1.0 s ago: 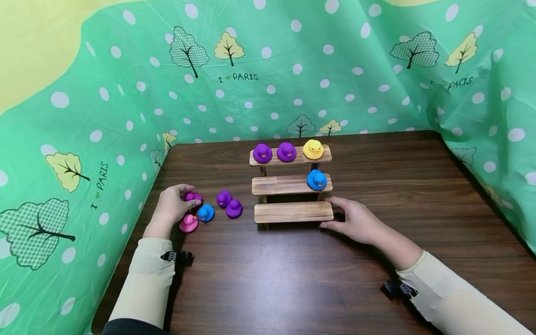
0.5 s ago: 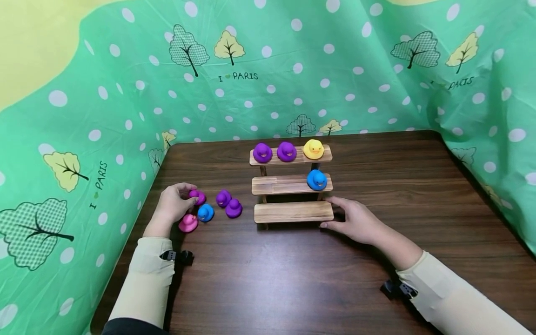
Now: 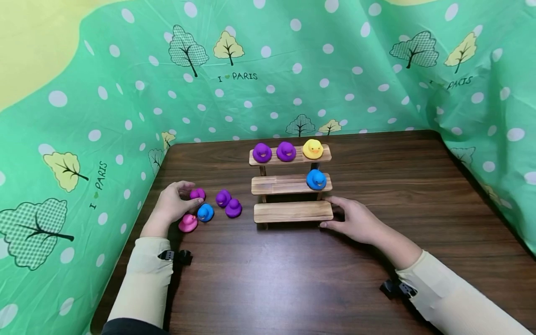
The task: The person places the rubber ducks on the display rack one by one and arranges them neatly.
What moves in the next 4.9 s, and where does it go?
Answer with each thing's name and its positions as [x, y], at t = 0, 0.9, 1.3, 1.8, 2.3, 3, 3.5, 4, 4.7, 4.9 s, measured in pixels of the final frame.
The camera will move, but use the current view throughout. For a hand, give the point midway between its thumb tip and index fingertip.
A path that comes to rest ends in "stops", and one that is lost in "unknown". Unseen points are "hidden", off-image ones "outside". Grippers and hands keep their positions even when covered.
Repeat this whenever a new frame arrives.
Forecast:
magenta rubber duck: [198, 195] [197, 195] [198, 193] [200, 186] [215, 180] [239, 179] [255, 181] [270, 181] [286, 181] [289, 181]
left hand: [204, 194] [204, 195] [206, 192] [208, 183] [222, 178] [247, 179] [265, 180] [280, 179] [297, 178] [301, 179]

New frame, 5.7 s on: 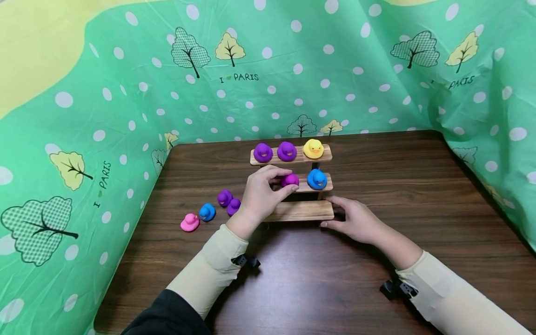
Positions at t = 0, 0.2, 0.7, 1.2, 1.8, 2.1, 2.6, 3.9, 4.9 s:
left hand: [302, 180] [302, 179] [284, 179] [261, 182] [234, 183] [228, 187] [226, 193] [232, 198] [230, 193]

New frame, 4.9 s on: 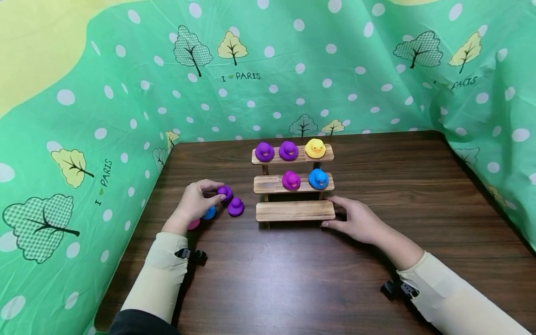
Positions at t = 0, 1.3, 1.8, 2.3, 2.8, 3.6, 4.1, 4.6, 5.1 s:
purple rubber duck: [225, 194] [242, 185] [252, 183] [262, 183] [268, 183] stops
left hand: [231, 192] [249, 184] [259, 181] [270, 181] [277, 181] [275, 182] [254, 179] [224, 184] [211, 202]

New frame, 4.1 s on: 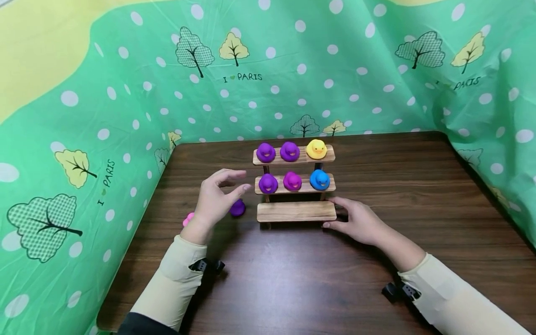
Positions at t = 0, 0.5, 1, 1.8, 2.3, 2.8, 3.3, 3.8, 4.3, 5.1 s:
blue rubber duck: [209, 211] [209, 211] [209, 211] [210, 212] [211, 209] [217, 202] [237, 199] [253, 201] [270, 207] [300, 211]
left hand: [255, 180] [225, 184] [212, 203] [217, 212] [218, 210] [225, 202] [244, 200] [262, 202] [280, 209] [310, 212]

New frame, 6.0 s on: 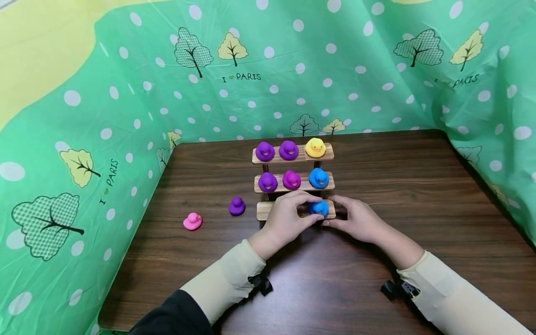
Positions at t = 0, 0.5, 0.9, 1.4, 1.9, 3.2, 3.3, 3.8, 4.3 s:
left hand: [331, 208] [335, 208] [336, 209] [334, 209] [318, 209] [239, 191] [240, 193] [241, 199] [245, 202]

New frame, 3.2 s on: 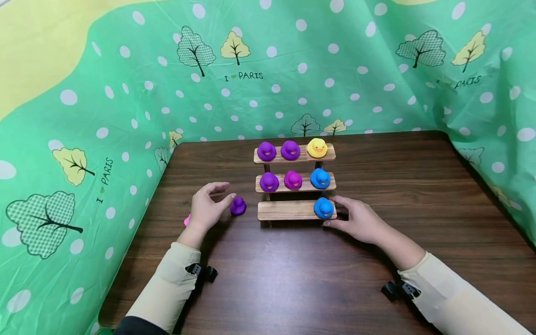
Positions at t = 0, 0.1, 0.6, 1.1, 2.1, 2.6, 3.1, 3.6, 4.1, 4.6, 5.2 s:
purple rubber duck: [238, 207] [238, 207] [235, 203] [233, 202] [234, 202] [234, 203] [234, 202] [237, 200] [246, 199] [257, 202] [271, 208]
left hand: [240, 191] [241, 193] [242, 199] [246, 202] [246, 202] [246, 202] [245, 202] [247, 200] [256, 198] [267, 203] [281, 207]

